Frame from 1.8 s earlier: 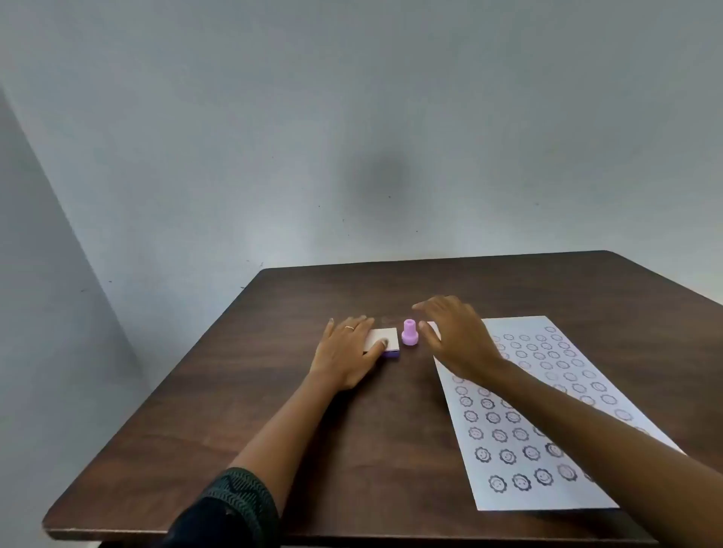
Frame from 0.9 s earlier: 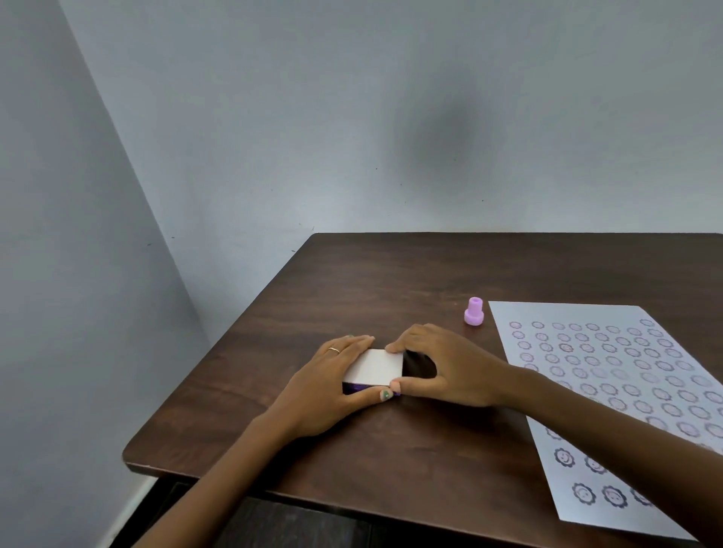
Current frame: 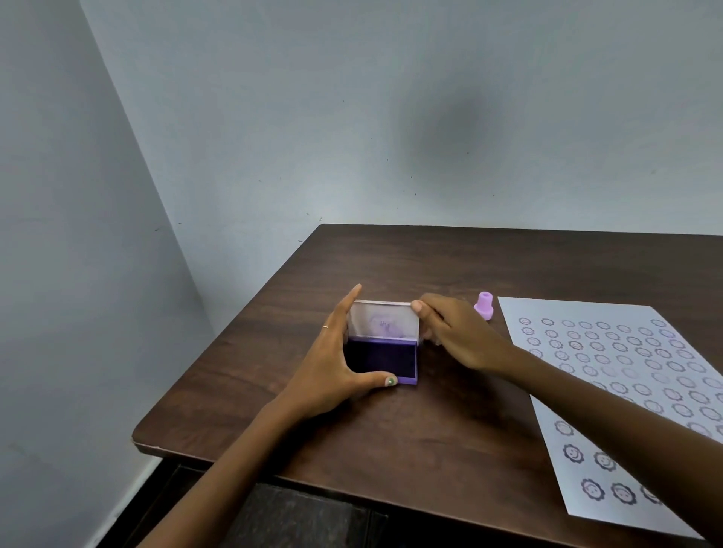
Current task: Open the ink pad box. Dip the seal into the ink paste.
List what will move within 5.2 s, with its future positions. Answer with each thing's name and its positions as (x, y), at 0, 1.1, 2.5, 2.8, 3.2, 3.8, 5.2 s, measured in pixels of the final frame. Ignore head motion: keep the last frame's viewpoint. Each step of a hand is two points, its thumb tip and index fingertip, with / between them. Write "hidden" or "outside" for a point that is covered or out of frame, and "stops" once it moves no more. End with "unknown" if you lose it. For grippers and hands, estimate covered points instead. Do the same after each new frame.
purple ink pad box with white lid: (383, 350) (388, 350) (388, 346) (388, 346) (388, 346) (388, 346) (353, 374)
small pink seal stamp: (485, 304) (485, 304) (507, 310) (513, 299) (534, 289) (457, 311) (357, 355)
round seal cap with yellow smiley: (483, 316) (483, 316) (492, 313) (496, 302) (482, 346) (482, 352) (482, 352)
left hand: (399, 378)/(362, 282) (396, 380)/(381, 305) (516, 327)/(499, 298) (507, 308)/(505, 296) (495, 344)/(486, 335) (355, 349)/(341, 314) (365, 374)/(350, 329)
right hand: (414, 301)/(425, 328) (471, 277)/(466, 269) (512, 292)/(490, 312) (526, 292)/(509, 297) (546, 280)/(539, 282) (455, 311)/(456, 293) (357, 348)/(349, 347)

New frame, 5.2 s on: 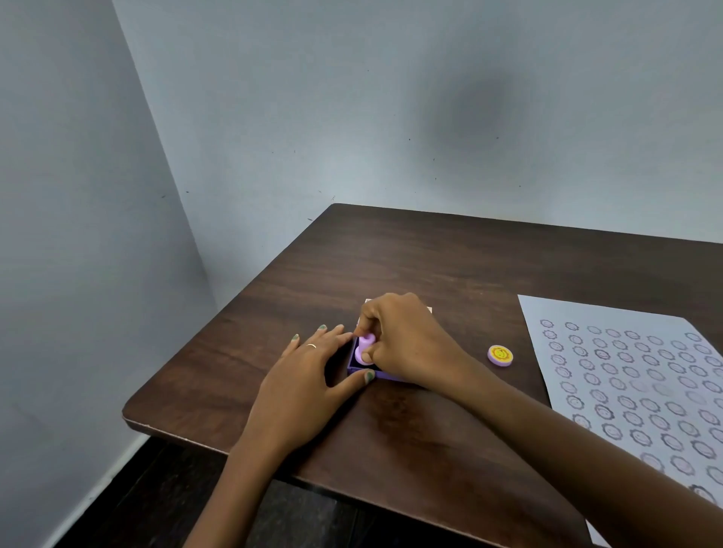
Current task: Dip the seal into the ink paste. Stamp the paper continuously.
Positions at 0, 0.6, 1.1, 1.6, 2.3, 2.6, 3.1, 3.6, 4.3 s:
purple ink pad box with white lid: (359, 368) (358, 365) (358, 364) (358, 366) (363, 366) (390, 352) (397, 342) stops
small pink seal stamp: (365, 348) (364, 348) (364, 350) (363, 349) (365, 346) (384, 311) (496, 293) (706, 297) (680, 322)
left hand: (371, 368)/(358, 318) (370, 368)/(360, 319) (372, 368)/(360, 318) (371, 369)/(359, 318) (369, 366)/(357, 321) (371, 366)/(354, 321) (373, 360)/(355, 316) (656, 338)/(624, 290) (686, 384)/(626, 318)
right hand: (365, 340)/(356, 338) (366, 339)/(357, 335) (366, 353)/(361, 344) (366, 341)/(357, 336) (368, 345)/(360, 336) (387, 311)/(382, 303) (504, 295)/(490, 284) (713, 301)/(710, 280) (684, 321)/(672, 301)

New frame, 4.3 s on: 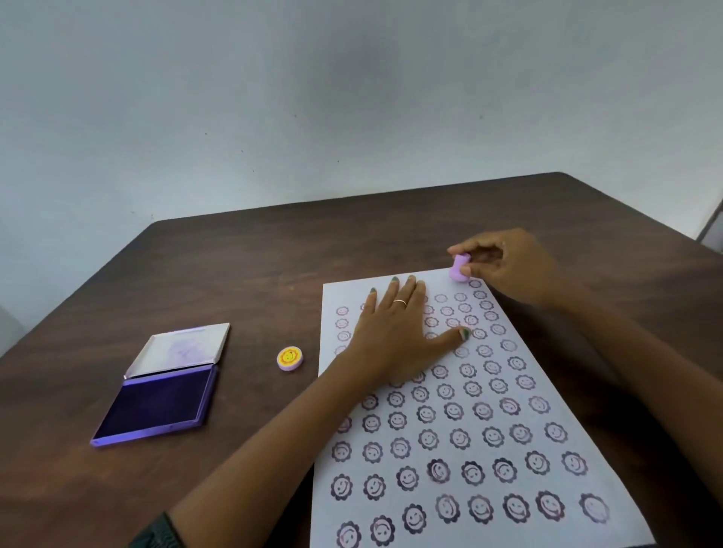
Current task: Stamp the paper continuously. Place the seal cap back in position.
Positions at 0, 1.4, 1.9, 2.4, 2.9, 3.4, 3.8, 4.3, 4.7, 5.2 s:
small pink seal stamp: (460, 268) (457, 278) (457, 278) (457, 278) (484, 244) (486, 244) (477, 246) (478, 248) (477, 251) (425, 235)
round seal cap with yellow smiley: (289, 358) (289, 358) (289, 358) (289, 358) (289, 358) (289, 358) (289, 358) (283, 356) (336, 276) (329, 265)
left hand: (463, 330)/(421, 277) (462, 329)/(423, 277) (462, 330)/(423, 277) (462, 329)/(423, 277) (461, 330)/(423, 277) (431, 295)/(411, 278) (336, 340)/(328, 309) (287, 358)/(297, 338) (342, 275)/(342, 263) (334, 257)/(332, 249)
right hand: (461, 266)/(450, 249) (456, 281)/(450, 268) (459, 284)/(454, 268) (456, 282)/(449, 266) (483, 250)/(485, 228) (488, 243)/(486, 228) (479, 245)/(478, 230) (481, 249)/(478, 234) (480, 251)/(478, 238) (426, 235)/(426, 219)

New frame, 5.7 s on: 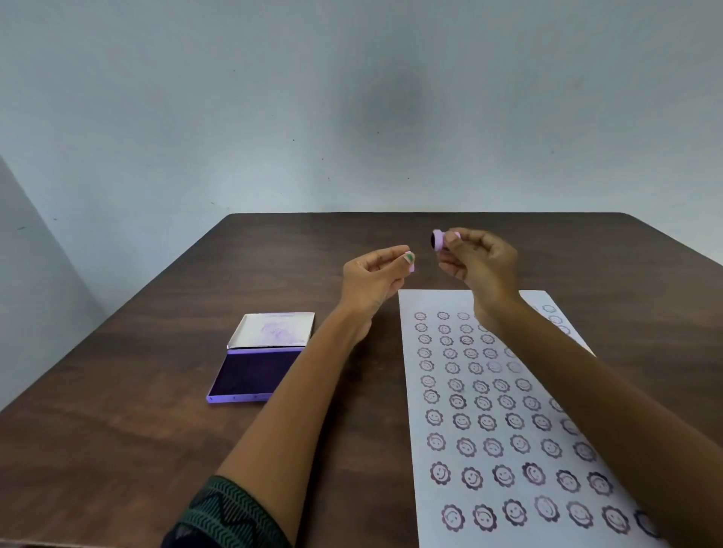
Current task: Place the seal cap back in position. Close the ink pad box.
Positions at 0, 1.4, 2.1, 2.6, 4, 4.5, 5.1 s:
purple ink pad box with white lid: (261, 359) (261, 359) (261, 359) (261, 359) (268, 364) (256, 362) (245, 381)
small pink seal stamp: (442, 240) (433, 258) (422, 264) (382, 297) (376, 311) stops
round seal cap with yellow smiley: (410, 262) (419, 263) (414, 274) (381, 308) hidden hidden (378, 326)
left hand: (411, 256)/(408, 248) (420, 260)/(413, 250) (423, 270)/(418, 260) (389, 306)/(382, 300) (252, 397)/(239, 338) (253, 402)/(200, 311) (248, 401)/(232, 338)
right hand: (446, 236)/(450, 231) (431, 255)/(435, 245) (423, 262)/(423, 242) (392, 293)/(384, 282) (308, 309)/(303, 317) (285, 301)/(272, 301) (285, 383)/(264, 379)

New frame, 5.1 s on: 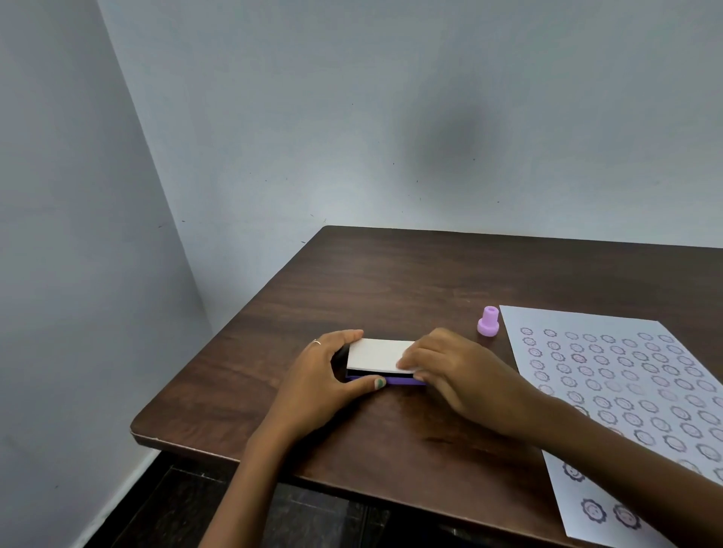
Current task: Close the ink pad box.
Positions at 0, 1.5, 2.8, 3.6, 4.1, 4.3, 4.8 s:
purple ink pad box with white lid: (382, 362) (449, 306) stops
small pink seal stamp: (489, 321) (489, 321) (481, 308) (475, 301) stops
round seal cap with yellow smiley: (488, 332) (488, 332) (479, 315) (473, 311) stops
left hand: (381, 380)/(363, 327) (485, 341)/(465, 290) (480, 335)/(457, 287) (480, 332)/(461, 285) (478, 328)/(463, 282) (477, 325)/(460, 281) (476, 327)/(457, 286)
right hand: (419, 367)/(398, 362) (513, 319)/(524, 296) (488, 310)/(476, 299) (479, 305)/(465, 286) (476, 297)/(472, 275) (494, 294)/(493, 271) (508, 317)/(522, 292)

